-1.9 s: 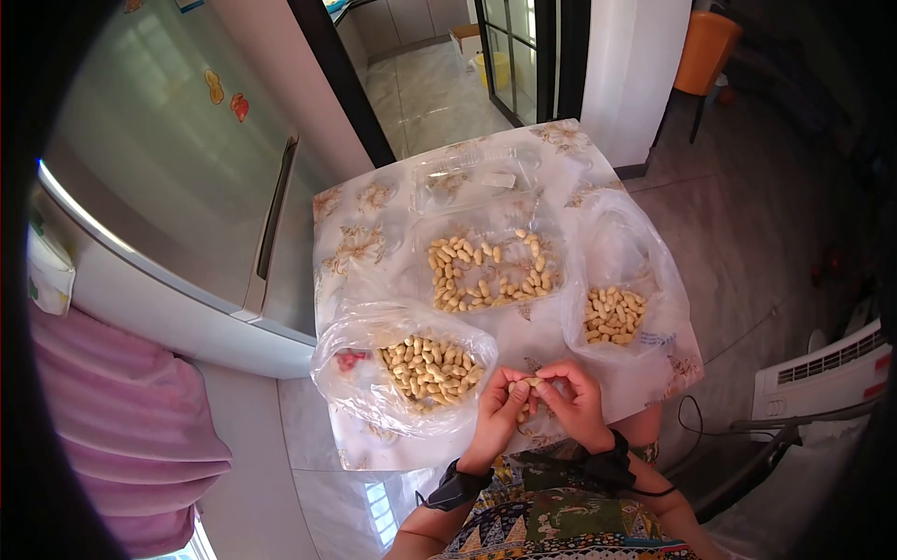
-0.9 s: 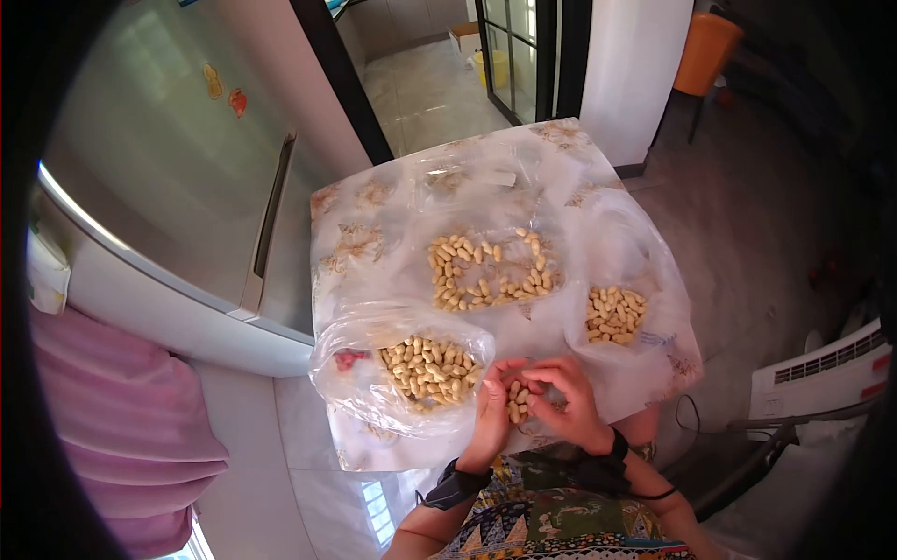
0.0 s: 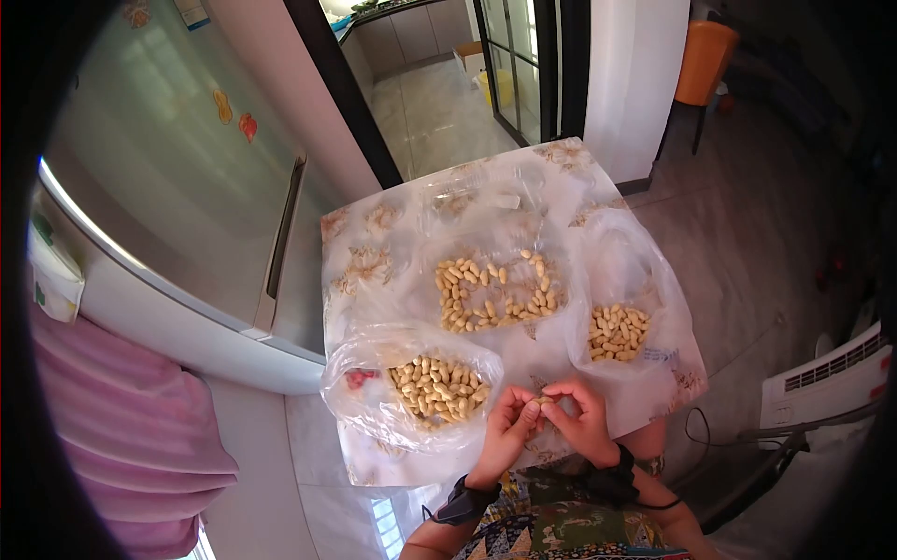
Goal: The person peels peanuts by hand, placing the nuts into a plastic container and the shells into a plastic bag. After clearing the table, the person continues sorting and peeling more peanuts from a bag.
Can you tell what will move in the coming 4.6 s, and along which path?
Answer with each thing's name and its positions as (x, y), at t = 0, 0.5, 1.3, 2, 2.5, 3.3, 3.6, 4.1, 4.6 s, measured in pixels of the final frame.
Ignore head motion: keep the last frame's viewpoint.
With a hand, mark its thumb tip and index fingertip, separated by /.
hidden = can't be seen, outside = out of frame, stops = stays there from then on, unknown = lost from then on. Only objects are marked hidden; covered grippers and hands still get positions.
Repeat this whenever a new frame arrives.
handful of peanuts: (535, 426) (535, 426) (527, 423) (520, 420) (522, 425) (527, 430) (531, 431) (538, 433) (518, 438)
peanut in shell: (544, 400) (542, 402) (523, 401) hidden hidden hidden hidden hidden hidden
peanut in shell: hidden hidden hidden hidden (528, 412) (544, 400) (546, 406) (547, 413) (488, 406)
left hand: (536, 402)/(537, 400) (535, 402)/(536, 405) (537, 403)/(544, 395) (495, 388)/(529, 387) (499, 387)/(528, 379) (532, 401)/(538, 391) (535, 405)/(539, 403) (536, 410)/(546, 404) (504, 405)/(534, 399)
right hand: (546, 403)/(550, 393) (545, 406)/(547, 397) (529, 402)/(532, 387) (535, 420)/(536, 397) (532, 428)/(533, 408) (546, 410)/(549, 397) (549, 412)/(554, 407) (553, 412)/(557, 417) (505, 410)/(505, 393)

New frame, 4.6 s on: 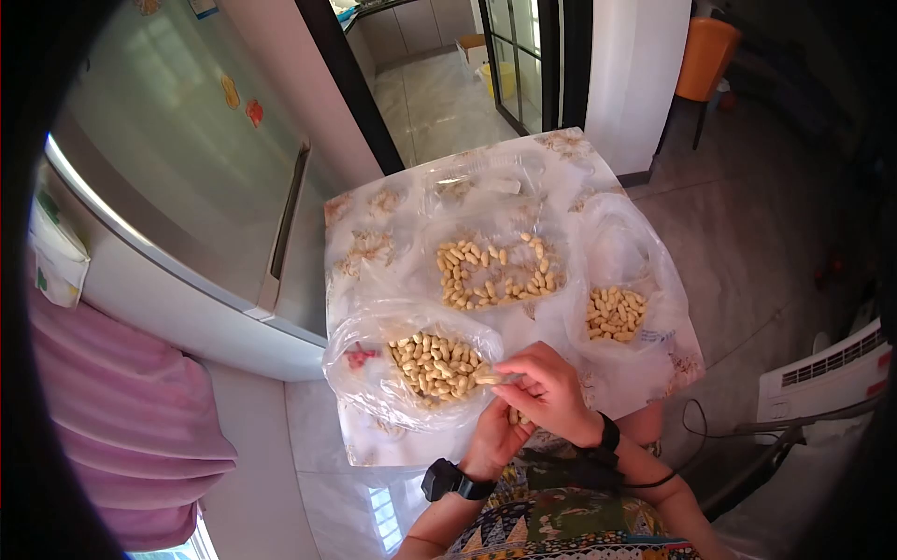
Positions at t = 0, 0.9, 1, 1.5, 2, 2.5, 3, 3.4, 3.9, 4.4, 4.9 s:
handful of peanuts: (517, 416) (524, 392) (526, 393) (528, 397) (530, 401) (533, 395) (529, 394) (536, 399) hidden hidden hidden
left hand: (503, 383)/(533, 376) (507, 370)/(531, 361) (520, 374)/(533, 363) (548, 384)/(557, 378) (521, 368)/(541, 372) (508, 365)/(542, 368) (508, 362)/(542, 364) (540, 369)/(543, 359) (531, 366)/(540, 374) (535, 369)/(541, 365) (530, 370)/(536, 376)
right hand: (505, 384)/(505, 366) (550, 396)/(554, 376) (556, 394)/(560, 378) (565, 390)/(566, 381) (541, 386)/(544, 374) (556, 381)/(557, 372) (529, 408)/(528, 395) (550, 368)/(552, 356) (549, 375)/(550, 360) stops

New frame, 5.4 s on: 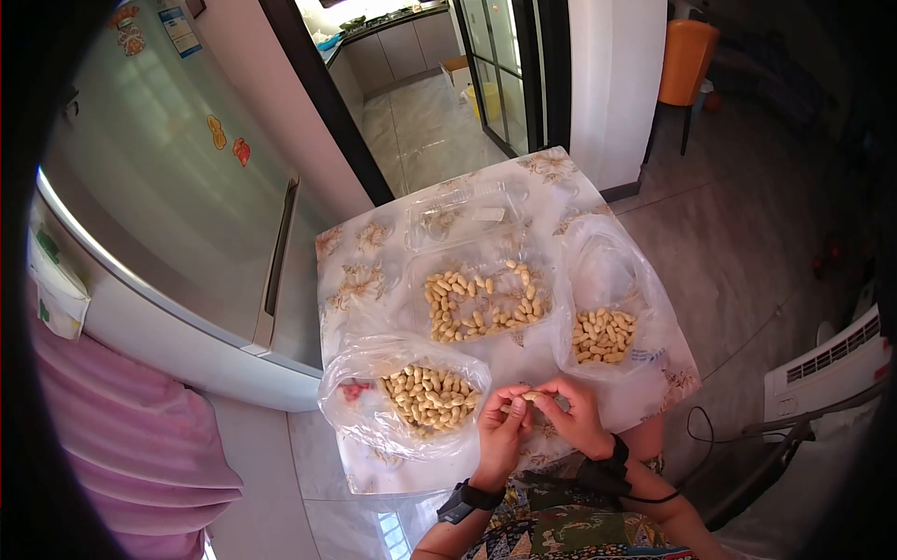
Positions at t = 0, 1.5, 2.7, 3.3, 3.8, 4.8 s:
left hand: (520, 399)/(526, 390) (492, 389)/(519, 385) (524, 401)/(530, 389) stops
right hand: (538, 398)/(539, 394) (618, 360)/(623, 342) (536, 406)/(536, 395) (537, 405)/(540, 394) (534, 404)/(538, 397) (536, 405)/(542, 403)

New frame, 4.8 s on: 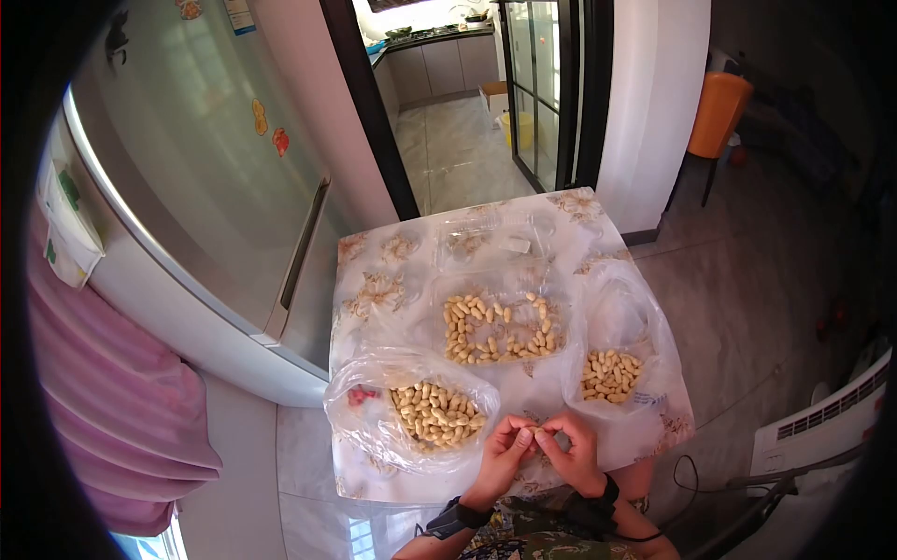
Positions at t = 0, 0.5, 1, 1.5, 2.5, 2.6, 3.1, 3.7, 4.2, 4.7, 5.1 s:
peanut in shell: (534, 428) (535, 430) (536, 428) (536, 430) (522, 464) (488, 454) (484, 444) (438, 420) hidden hidden hidden
left hand: (527, 430)/(533, 427) (529, 431)/(534, 428) (530, 432)/(533, 426) (531, 434)/(534, 428) (517, 463)/(523, 456) (480, 452)/(484, 446) (479, 443)/(479, 438) (446, 425)/(433, 415) (531, 438)/(545, 441) (497, 424)/(522, 418) (517, 432)/(523, 421)
right hand: (540, 433)/(546, 432) (542, 432)/(546, 432) (542, 435)/(545, 425) (542, 435)/(545, 427) (548, 434)/(546, 427) (547, 435)/(545, 427) (544, 434)/(543, 428) (543, 434)/(543, 429) (549, 432)/(547, 425) (522, 449)/(524, 436) (534, 437)/(540, 428)

